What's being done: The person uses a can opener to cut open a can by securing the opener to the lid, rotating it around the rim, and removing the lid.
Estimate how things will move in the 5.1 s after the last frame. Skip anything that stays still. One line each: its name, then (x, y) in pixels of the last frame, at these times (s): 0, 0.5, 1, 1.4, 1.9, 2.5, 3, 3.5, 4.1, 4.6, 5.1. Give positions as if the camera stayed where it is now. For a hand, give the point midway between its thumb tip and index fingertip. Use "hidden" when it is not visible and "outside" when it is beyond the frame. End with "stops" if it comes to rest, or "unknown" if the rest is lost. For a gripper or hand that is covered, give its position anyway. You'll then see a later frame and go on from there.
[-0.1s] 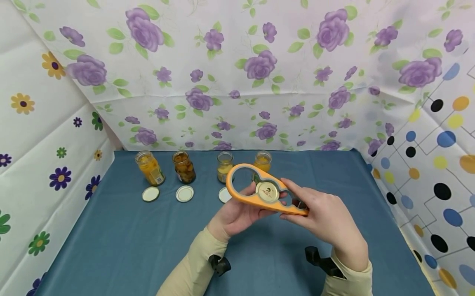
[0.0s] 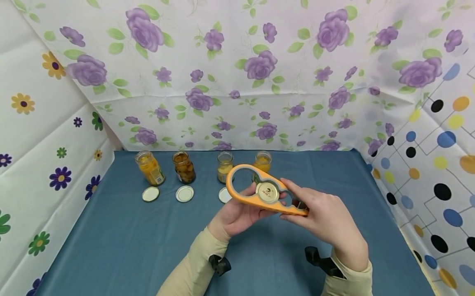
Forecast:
orange jar opener: (265, 192) (265, 192) (266, 192) (268, 193) (269, 195) (269, 194) (270, 197) (272, 190) (277, 186) (281, 182) (294, 168)
right hand: (278, 199) (277, 200) (278, 200) (280, 200) (281, 201) (282, 202) (283, 203) (288, 198) (293, 194) (294, 191) (302, 179)

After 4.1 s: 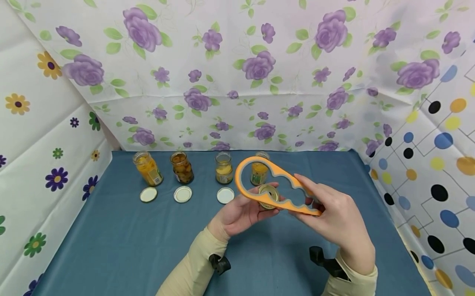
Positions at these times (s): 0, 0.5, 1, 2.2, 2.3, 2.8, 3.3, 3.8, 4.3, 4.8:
orange jar opener: (275, 187) (279, 183) (292, 168) (310, 172) (309, 172) (308, 174) (307, 175) (306, 175) (315, 187) (314, 194)
gold jar lid with white underside: (268, 197) (266, 195) (262, 188) (261, 195) (261, 196) (259, 198) stops
left hand: (265, 186) (264, 184) (259, 180) (265, 191) (264, 191) (262, 195) (263, 196) (262, 198) (238, 204) (217, 207)
right hand: (291, 195) (292, 192) (300, 180) (314, 181) (313, 182) (313, 183) (311, 184) (309, 184) (317, 194) (314, 204)

